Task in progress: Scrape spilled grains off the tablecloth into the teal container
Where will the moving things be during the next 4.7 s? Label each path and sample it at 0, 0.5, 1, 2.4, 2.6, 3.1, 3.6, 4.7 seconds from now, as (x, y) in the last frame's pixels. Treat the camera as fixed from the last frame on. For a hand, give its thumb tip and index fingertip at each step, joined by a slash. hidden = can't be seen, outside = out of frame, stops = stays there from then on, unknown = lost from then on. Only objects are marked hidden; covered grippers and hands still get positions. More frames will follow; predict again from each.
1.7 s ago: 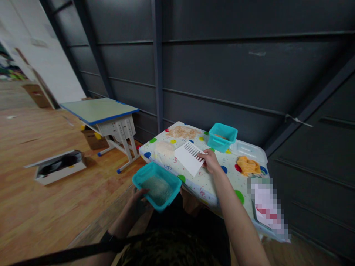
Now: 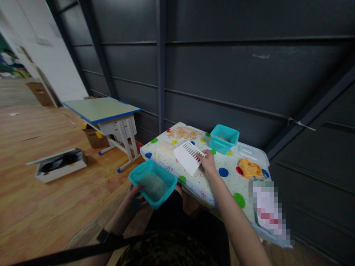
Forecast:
white slotted scraper: (189, 157) (180, 164) (190, 155) (190, 149) (188, 153) (181, 157) (187, 155) (179, 162)
right hand: (194, 153)/(200, 155) (186, 158)/(193, 159) (196, 152)/(202, 154) (197, 144)/(201, 147) (193, 147)/(197, 150) (187, 150)/(192, 153) (194, 150)/(199, 151) (185, 156)/(191, 155)

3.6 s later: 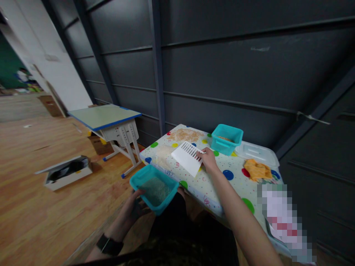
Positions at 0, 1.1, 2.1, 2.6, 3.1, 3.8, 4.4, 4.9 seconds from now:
white slotted scraper: (188, 158) (179, 166) (175, 163) (174, 162) (170, 161) (167, 163) (187, 152) (186, 154)
left hand: (147, 191)/(144, 187) (148, 190)/(145, 186) (144, 187)/(141, 184) stops
right hand: (195, 152)/(201, 153) (185, 160)/(192, 158) (181, 157)/(188, 157) (180, 155)/(188, 156) (177, 153)/(184, 152) (174, 154)/(181, 153) (193, 147)/(198, 149) (193, 149)/(199, 149)

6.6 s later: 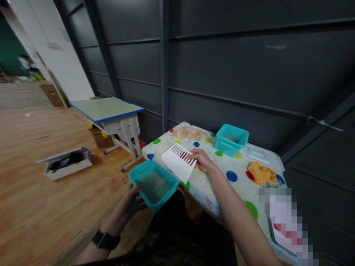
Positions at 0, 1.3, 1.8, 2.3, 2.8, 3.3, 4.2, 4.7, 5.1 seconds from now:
white slotted scraper: (180, 162) (171, 160) (177, 152) (174, 150) (171, 158) (171, 154) (191, 146) (189, 148) (188, 151)
left hand: (146, 185)/(142, 180) (141, 184)/(138, 179) (139, 181)/(137, 178) unknown
right hand: (186, 158)/(193, 155) (178, 156)/(185, 154) (185, 147)/(191, 148) (181, 145)/(185, 146) (177, 151)/(183, 151) (178, 149)/(184, 149) (197, 140)/(202, 143) (196, 143)/(199, 145) (195, 146)/(200, 147)

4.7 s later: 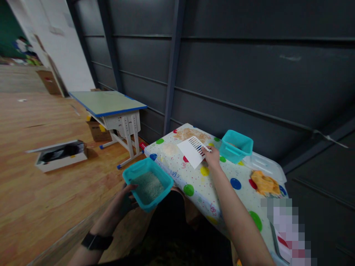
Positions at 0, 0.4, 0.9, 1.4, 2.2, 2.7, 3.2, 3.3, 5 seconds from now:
white slotted scraper: (192, 151) (192, 154) (190, 159) (184, 164) (183, 161) (180, 162) (176, 161) (177, 159) (190, 145)
right hand: (201, 147)/(203, 149) (199, 149)/(205, 151) (197, 155)/(203, 155) (189, 159)/(197, 158) (189, 156)/(197, 155) (185, 156)/(194, 155) (181, 154)/(190, 155) (181, 153)/(191, 154) (195, 141)/(201, 143)

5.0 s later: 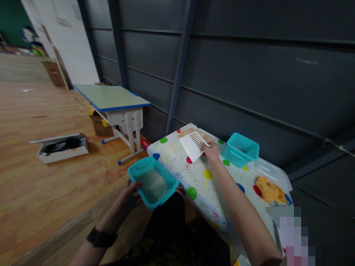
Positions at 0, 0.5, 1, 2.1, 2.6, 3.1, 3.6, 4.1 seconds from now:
teal plastic container: (154, 183) hidden hidden (159, 189) (159, 188) (156, 187) stops
white slotted scraper: (194, 146) (187, 150) (193, 159) (192, 165) (193, 164) (186, 166) (185, 165) (183, 168)
right hand: (200, 142)/(205, 144) (193, 144)/(200, 145) (201, 153)/(206, 155) (199, 161)/(205, 161) (202, 159)/(207, 159) (194, 160)/(201, 161) stops

